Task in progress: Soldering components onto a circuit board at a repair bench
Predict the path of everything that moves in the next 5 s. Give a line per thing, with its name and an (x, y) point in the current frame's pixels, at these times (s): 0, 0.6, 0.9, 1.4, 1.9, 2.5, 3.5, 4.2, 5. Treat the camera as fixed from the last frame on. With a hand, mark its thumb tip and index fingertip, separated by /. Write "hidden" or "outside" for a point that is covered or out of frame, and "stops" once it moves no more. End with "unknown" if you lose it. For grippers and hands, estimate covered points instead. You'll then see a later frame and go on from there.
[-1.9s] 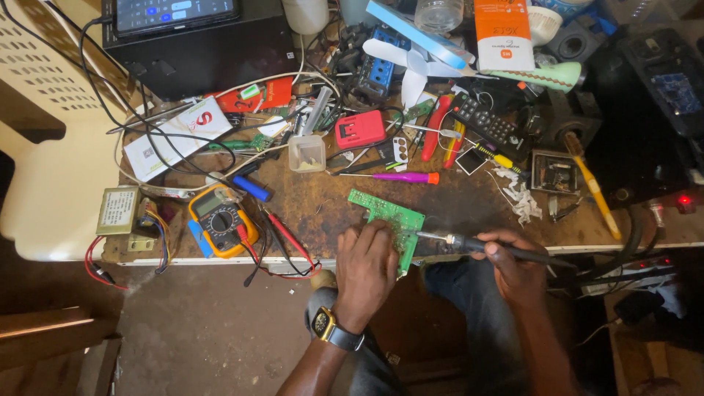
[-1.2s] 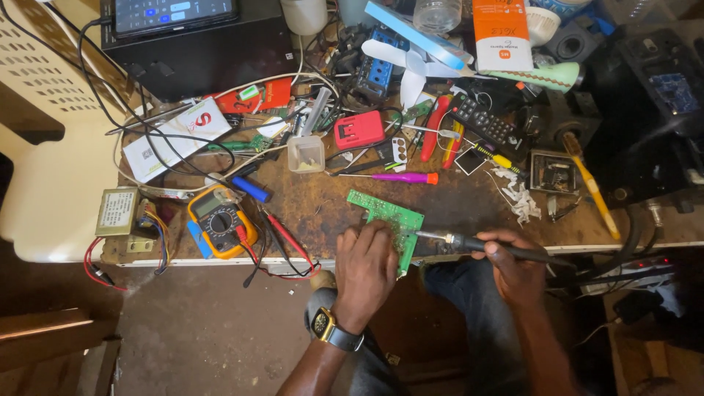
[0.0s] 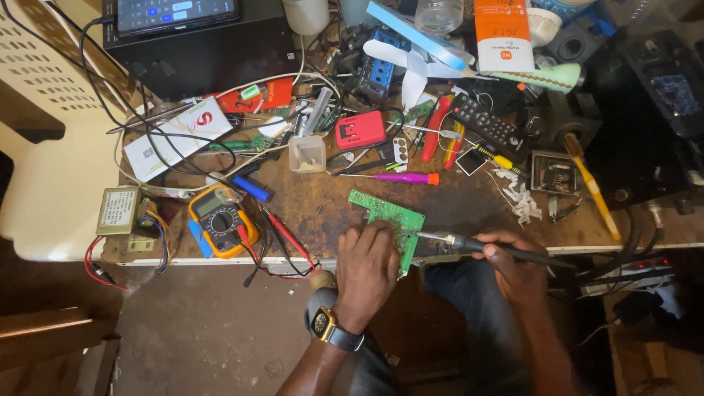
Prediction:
black-handled soldering iron: (475, 245) (474, 249) (474, 249) (474, 249) (475, 250) (473, 248) (488, 252) (407, 272) (426, 285)
green circuit board: (393, 225) (394, 226) (393, 226) (393, 226) (393, 226) (393, 226) (354, 220) stops
left hand: (392, 244)/(392, 239) (392, 244)/(393, 239) (389, 242)/(393, 241) (391, 241)/(393, 241) (393, 243)/(393, 240) (392, 242)/(394, 242) (429, 284)/(428, 284) (429, 291)/(432, 299) (441, 310)/(443, 299)
right hand: (484, 250)/(482, 238) (479, 255)/(483, 244) (477, 256)/(481, 245) (479, 255)/(481, 244) (479, 257)/(481, 248) (480, 254)/(482, 247) (530, 295)/(507, 257) (468, 349)/(450, 338) outside

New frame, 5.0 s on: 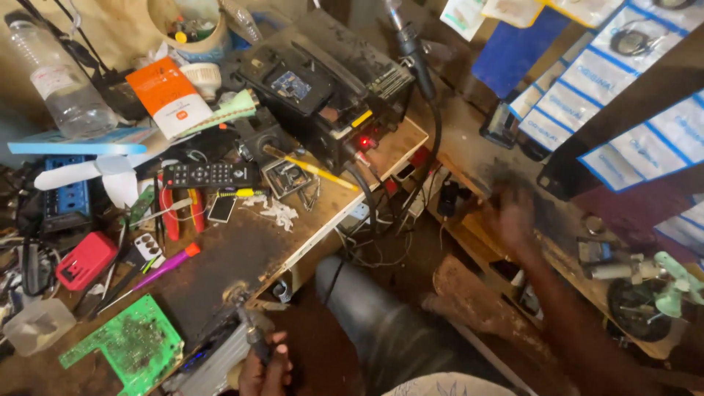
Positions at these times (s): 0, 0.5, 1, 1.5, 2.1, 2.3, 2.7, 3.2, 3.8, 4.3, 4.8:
black-handled soldering iron: (256, 340) (270, 334) (270, 338) (265, 338) (268, 336) stops
left hand: (281, 349)/(281, 336) (289, 343)/(295, 336) (277, 349)/(299, 342) (268, 345)/(290, 345) (274, 345)/(293, 346) (275, 343)/(289, 348) (278, 341)/(287, 350) (276, 344)/(294, 346) (278, 344)/(286, 338) stops
right hand: (489, 203)/(493, 192) (474, 193)/(478, 175) (365, 243)/(356, 241) (225, 297)/(222, 294) (234, 296)/(233, 300) (237, 290)/(233, 293) (241, 295)/(234, 296) (234, 297)/(231, 299) (238, 295)/(234, 299) (231, 291)/(229, 292) (233, 288)/(233, 292)

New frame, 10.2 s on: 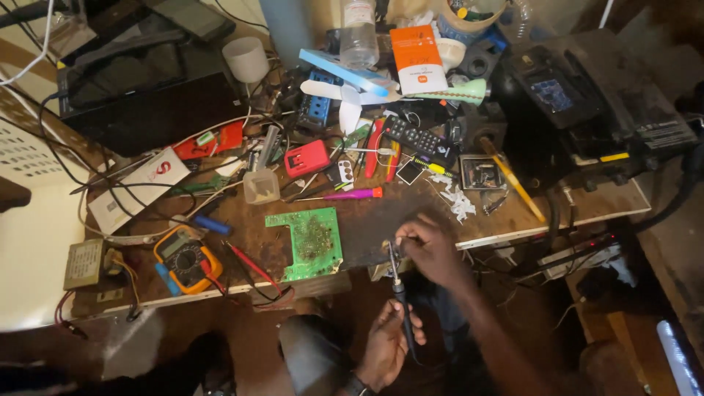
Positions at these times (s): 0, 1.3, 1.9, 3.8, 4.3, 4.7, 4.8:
black-handled soldering iron: (400, 296) (400, 296) (400, 296) (404, 299) (406, 300) (414, 247) (419, 231)
left hand: (400, 305)/(406, 311) (408, 306)/(404, 314) (404, 307)/(408, 313) (415, 315)/(410, 313) (418, 318)/(420, 317) (349, 271)/(344, 254) (333, 261)/(328, 242)
right hand: (402, 240)/(399, 243) (397, 239)/(397, 242) (400, 238)/(396, 239) (534, 375)/(523, 375) (425, 337)/(432, 292) (428, 270)/(428, 246) (435, 243)/(429, 227)

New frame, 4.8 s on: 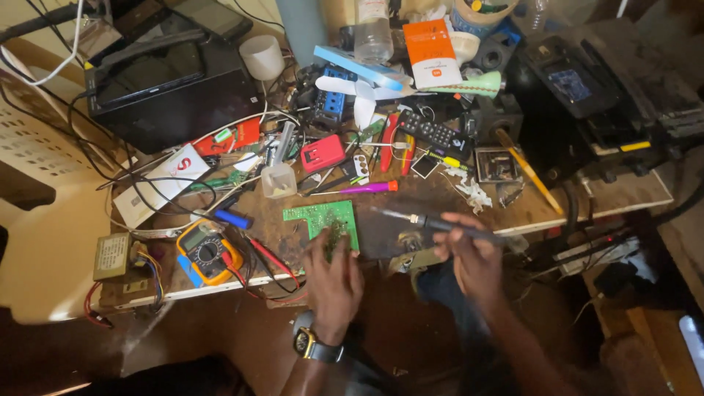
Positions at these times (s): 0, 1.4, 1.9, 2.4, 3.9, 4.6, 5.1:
black-handled soldering iron: (437, 224) (402, 230) stops
right hand: (453, 236)/(446, 220) (405, 230)/(396, 220) (405, 230)/(396, 222) (405, 231)/(396, 223) (406, 230)/(397, 222) (403, 236)/(395, 225) (399, 239)/(392, 228)

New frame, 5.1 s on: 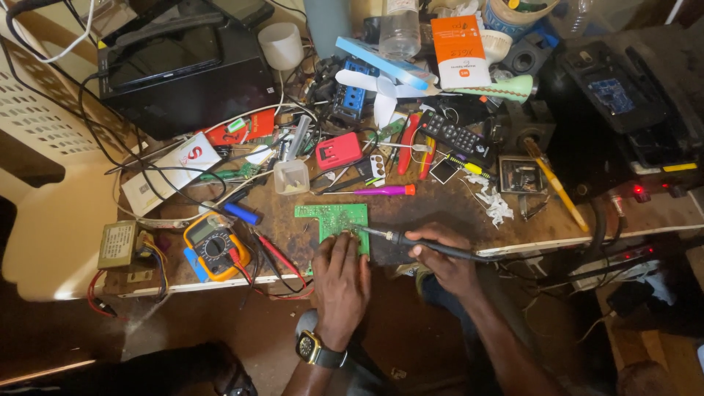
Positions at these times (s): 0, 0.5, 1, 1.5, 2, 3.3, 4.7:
left hand: (364, 256)/(355, 235) (364, 257)/(355, 236) (364, 257)/(356, 236) (364, 256)/(354, 235) (364, 256)/(354, 235) (364, 255)/(353, 234) (353, 269)/(358, 244)
right hand: (415, 247)/(409, 235) (420, 243)/(412, 233) (420, 241)/(411, 233) (422, 241)/(413, 232) (417, 247)/(409, 236) (411, 254)/(406, 242) (430, 245)/(421, 238)

